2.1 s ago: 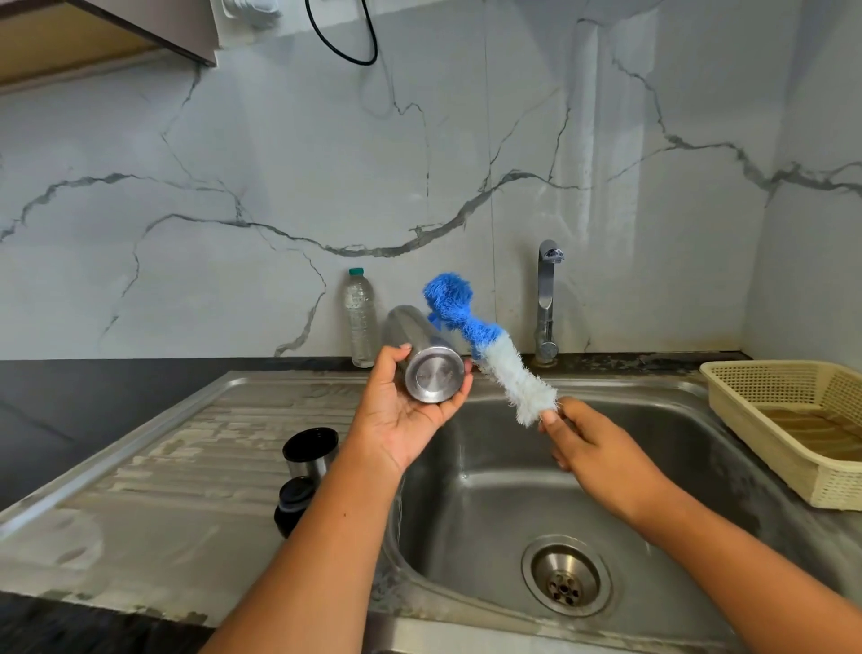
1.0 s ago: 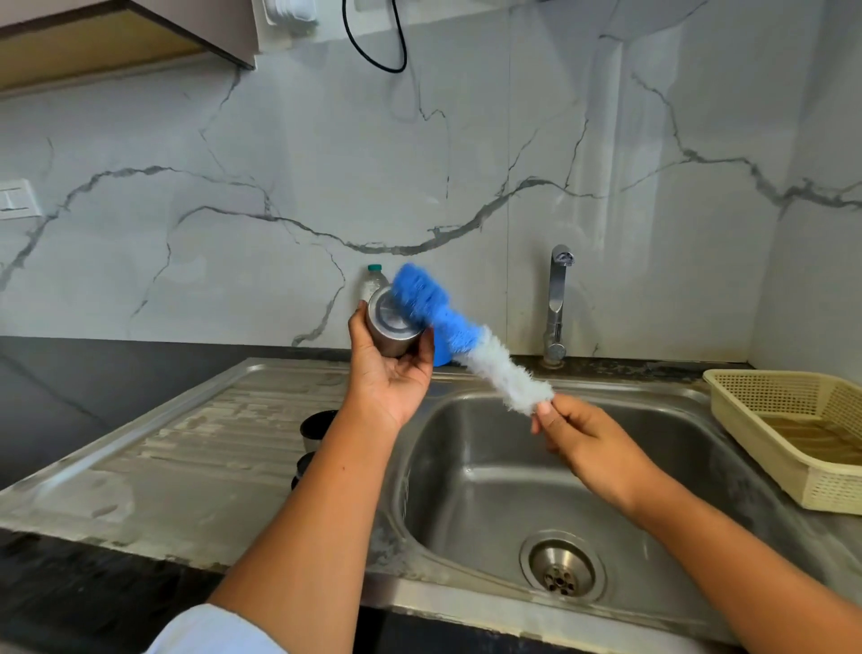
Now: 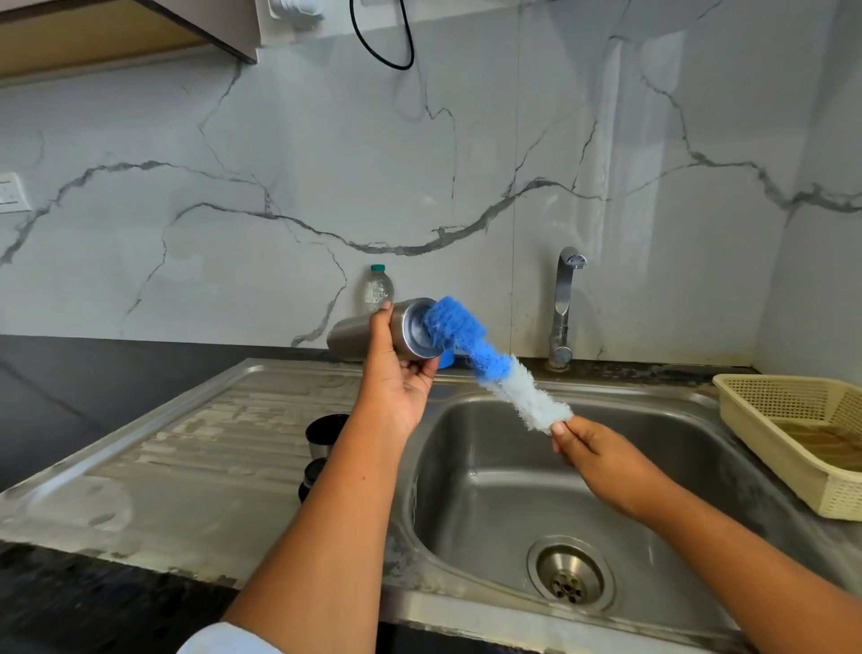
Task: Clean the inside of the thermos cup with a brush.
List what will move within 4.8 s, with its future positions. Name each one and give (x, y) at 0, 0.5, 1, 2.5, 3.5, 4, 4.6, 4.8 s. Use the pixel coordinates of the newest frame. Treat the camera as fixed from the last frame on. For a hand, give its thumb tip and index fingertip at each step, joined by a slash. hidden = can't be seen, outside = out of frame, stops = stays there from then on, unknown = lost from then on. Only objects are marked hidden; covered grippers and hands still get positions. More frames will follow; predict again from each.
stainless steel thermos bottle: (384, 333) (390, 330) (380, 328) (398, 330) (409, 328) (391, 324) (380, 333) (423, 317)
left hand: (399, 302)/(419, 317) (424, 308)/(433, 323) (417, 308)/(407, 332) (394, 299)/(423, 312) (416, 302)/(437, 312) (412, 306)/(423, 312) (418, 306)/(435, 319) (409, 300)/(435, 316)
right hand: (552, 422)/(557, 455) (539, 426)/(548, 457) (546, 422)/(552, 452) (551, 420)/(536, 405) (548, 416)/(547, 433) (550, 418)/(552, 438) (549, 417)/(530, 404) (547, 419)/(529, 407)

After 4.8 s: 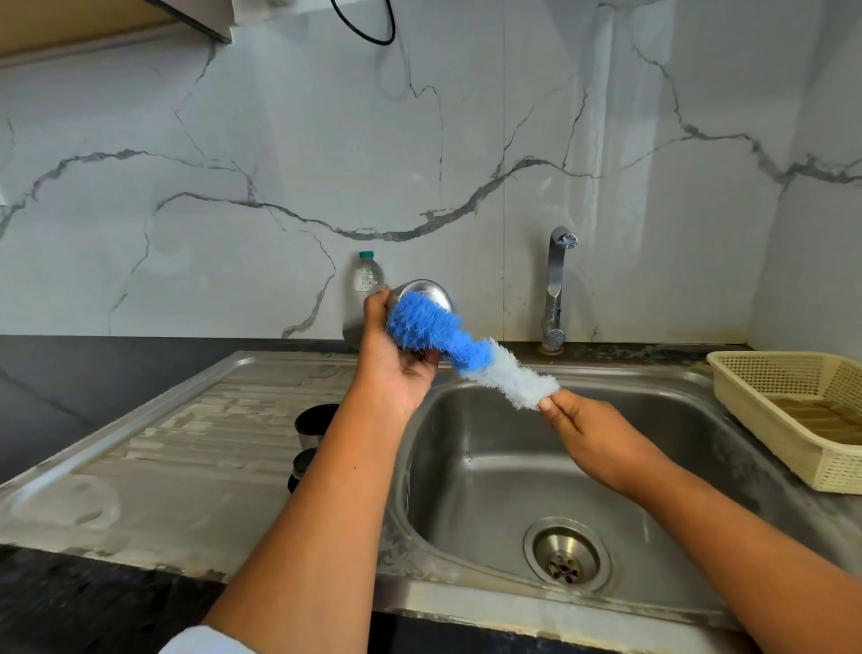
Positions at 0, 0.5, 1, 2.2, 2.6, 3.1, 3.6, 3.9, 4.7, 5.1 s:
stainless steel thermos bottle: (411, 302) (398, 308) (401, 318) (445, 315) (447, 319) (436, 321) (459, 329) (424, 329) (429, 305) (401, 315)
blue and white bottle brush: (496, 365) (515, 366) (505, 360) (571, 303) (570, 314) (579, 312) (560, 315) (576, 312) (569, 342) (543, 351)
left hand: (395, 284)/(424, 301) (382, 279)/(414, 287) (396, 286)/(424, 296) (468, 355)/(427, 302) (457, 360)/(416, 293) (439, 363)/(404, 294) (467, 377)/(433, 298) (429, 372)/(398, 302) (453, 344)/(408, 289) (437, 325)/(395, 314)
right hand: (540, 402)/(521, 390) (556, 398)/(537, 400) (545, 397)/(541, 417) (607, 355)/(593, 371) (612, 360)/(610, 390) (620, 356)/(607, 369) (600, 356)/(609, 396) (631, 350)/(635, 377) (629, 380)/(623, 392) (622, 386)/(600, 380)

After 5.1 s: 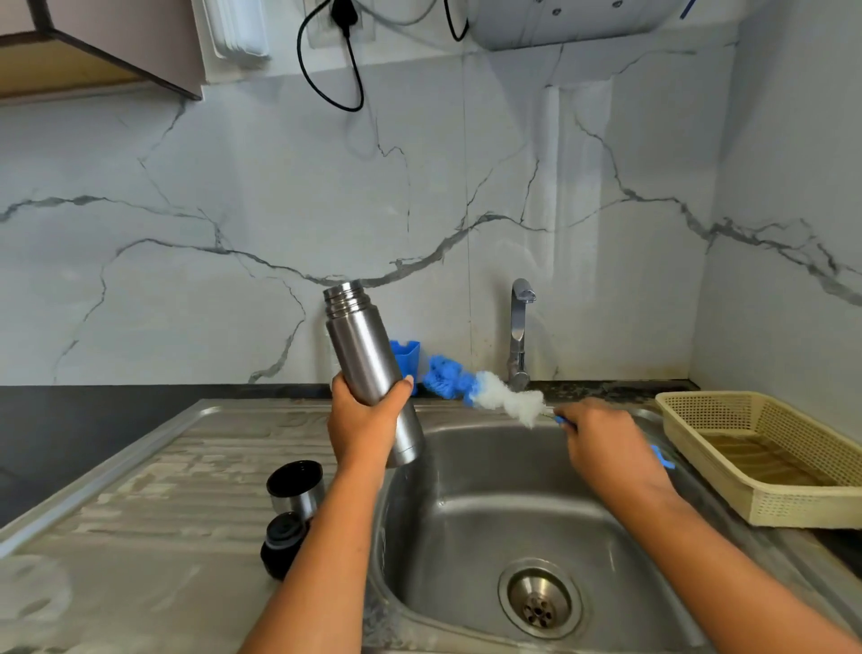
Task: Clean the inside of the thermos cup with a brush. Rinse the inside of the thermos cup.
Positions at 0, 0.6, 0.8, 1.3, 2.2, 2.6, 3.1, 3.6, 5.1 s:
stainless steel thermos bottle: (373, 371) (368, 382) (374, 385) (381, 388) (476, 419) (484, 434) (514, 459) (528, 453) (534, 442)
blue and white bottle brush: (509, 399) (417, 303) (406, 305) (428, 255) (412, 319) stops
chrome faucet handle: (519, 382) (519, 382) (519, 382) (519, 382) (519, 382) (516, 374) (518, 359) stops
left hand: (409, 380)/(368, 369) (404, 385)/(366, 381) (409, 384)/(372, 381) (417, 386)/(382, 383) (506, 421)/(474, 413) (501, 414)/(474, 419) (531, 436)/(514, 444) (539, 469)/(518, 431) (554, 397)/(517, 364)
right hand: (581, 433)/(562, 427) (447, 269)/(443, 275) (426, 274)/(423, 279) (417, 299)/(415, 296) (518, 406)/(539, 378) (512, 385)/(518, 353) (513, 378)/(514, 407) (508, 397)/(521, 378) (533, 433)/(528, 406)

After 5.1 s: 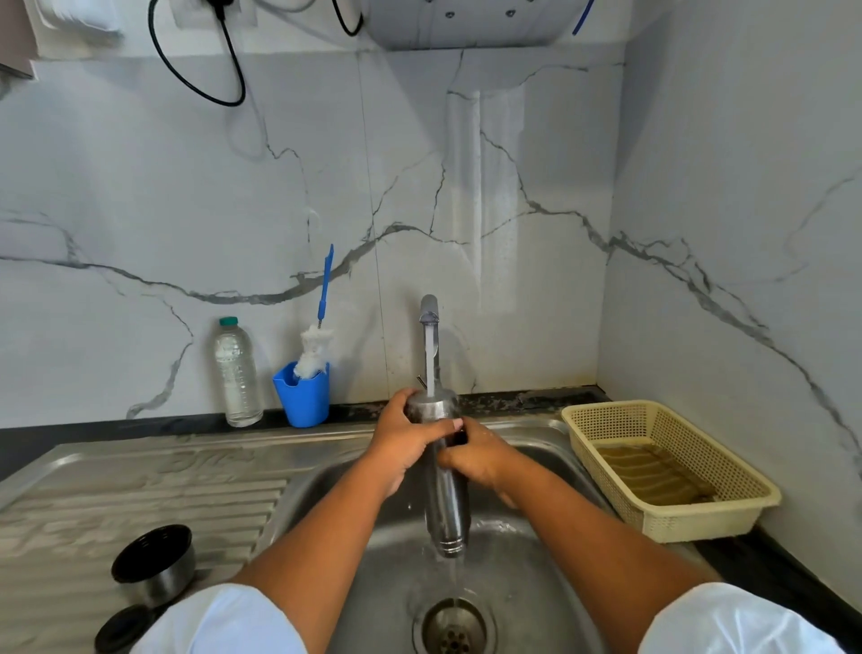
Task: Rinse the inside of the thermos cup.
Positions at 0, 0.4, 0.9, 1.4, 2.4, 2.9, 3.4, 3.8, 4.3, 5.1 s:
stainless steel thermos bottle: (443, 472) (439, 468) (439, 443) (448, 469) (454, 467) (456, 445) (444, 433) (403, 456) (367, 453) outside
chrome faucet handle: (423, 384) (423, 384) (423, 384) (422, 386) (429, 396) stops
left hand: (462, 423)/(426, 388) (447, 400)/(431, 384) (416, 397)/(429, 393) (407, 388)/(409, 376) (414, 435)/(429, 423) (425, 564)/(415, 482) (438, 454)/(410, 402) (427, 425)/(386, 390) (396, 410)/(363, 377) outside
right hand: (442, 463)/(439, 431) (420, 443)/(441, 398) (420, 435)/(455, 388) (427, 471)/(451, 409) (434, 472)/(464, 397) (457, 427)/(519, 372) (479, 419)/(473, 446) (455, 467)/(465, 493) (414, 491)/(408, 451) (61, 613)/(109, 553)

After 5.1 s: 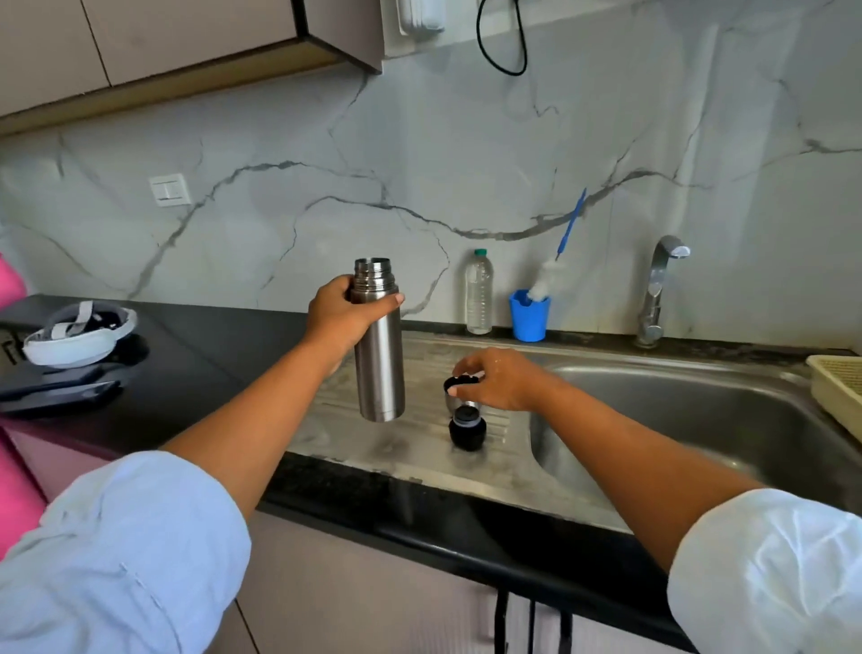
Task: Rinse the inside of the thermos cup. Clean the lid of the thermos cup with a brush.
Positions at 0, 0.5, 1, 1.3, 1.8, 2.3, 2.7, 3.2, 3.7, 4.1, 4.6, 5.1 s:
stainless steel thermos bottle: (379, 342) (371, 372) (372, 374) (371, 374) (357, 372) stops
black thermos stopper lid: (467, 427) (467, 427) (467, 427) (471, 424) (550, 387) (652, 379) (647, 346) (639, 344) (653, 355) (661, 368) (682, 365) (681, 363)
left hand: (402, 299)/(381, 289) (395, 328)/(375, 316) (394, 338)/(365, 318) (401, 343)/(337, 308) (529, 391)/(516, 348) (688, 397)/(662, 370) (666, 359)/(641, 336) (655, 355)/(638, 335) (669, 366)/(657, 349) (645, 369)/(640, 341) (653, 343)/(655, 310) (643, 368)/(655, 328)
right hand: (450, 391)/(456, 374) (450, 432)/(459, 394) (463, 445)/(463, 401) (466, 437)/(471, 403) (537, 397)/(549, 366) (660, 361)/(660, 379) (682, 335)/(682, 322) (650, 335)/(640, 314) (654, 345)/(646, 345) (650, 363)/(655, 357) (672, 367)/(677, 352) (677, 362)/(682, 355)

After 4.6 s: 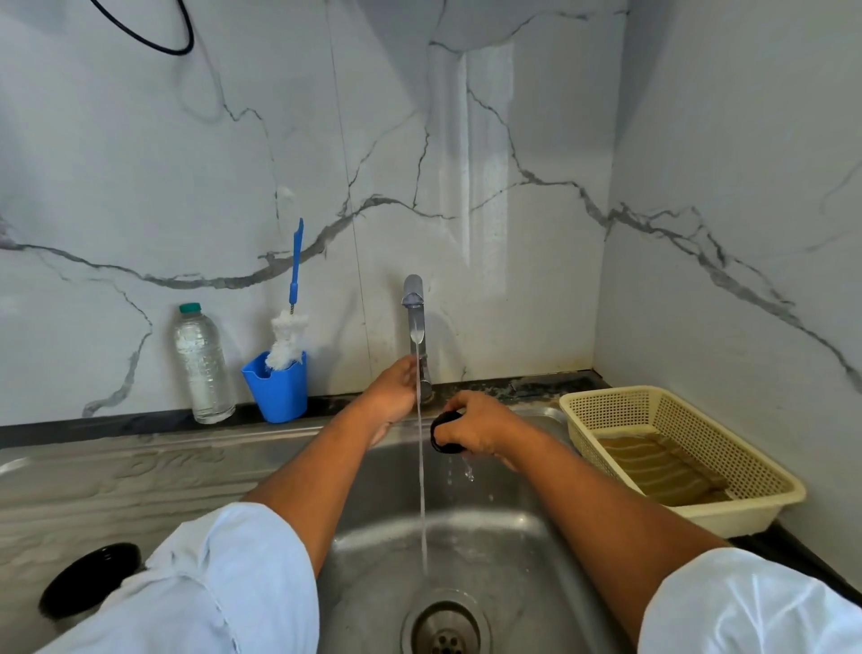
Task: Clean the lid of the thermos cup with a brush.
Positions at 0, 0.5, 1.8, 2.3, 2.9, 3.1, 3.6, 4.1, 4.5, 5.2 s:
blue and white bottle brush: (288, 325) (288, 325) (288, 325) (279, 304) (276, 293) (278, 287) (308, 301) (311, 444) (305, 467) (401, 430)
black thermos stopper lid: (447, 433) (441, 438) (279, 450) (273, 449) (270, 452) (269, 452) (266, 445) (240, 437) (233, 433) (272, 423)
left hand: (418, 405)/(419, 361) (406, 445)/(418, 385) (281, 438)/(283, 448) (273, 435)/(279, 441) (269, 437)/(277, 442) (266, 435)/(276, 440) (254, 432)/(271, 437) (219, 426)/(274, 426) (208, 421)/(261, 411) (266, 416)/(275, 414)
right hand: (435, 441)/(442, 415) (433, 440)/(441, 425) (280, 270)/(314, 259) (283, 244)/(287, 240) (270, 234)/(282, 228) (274, 225)/(287, 221) (326, 229)/(343, 230) (357, 467)/(363, 465) (379, 563)/(341, 561) (435, 486)/(430, 500)

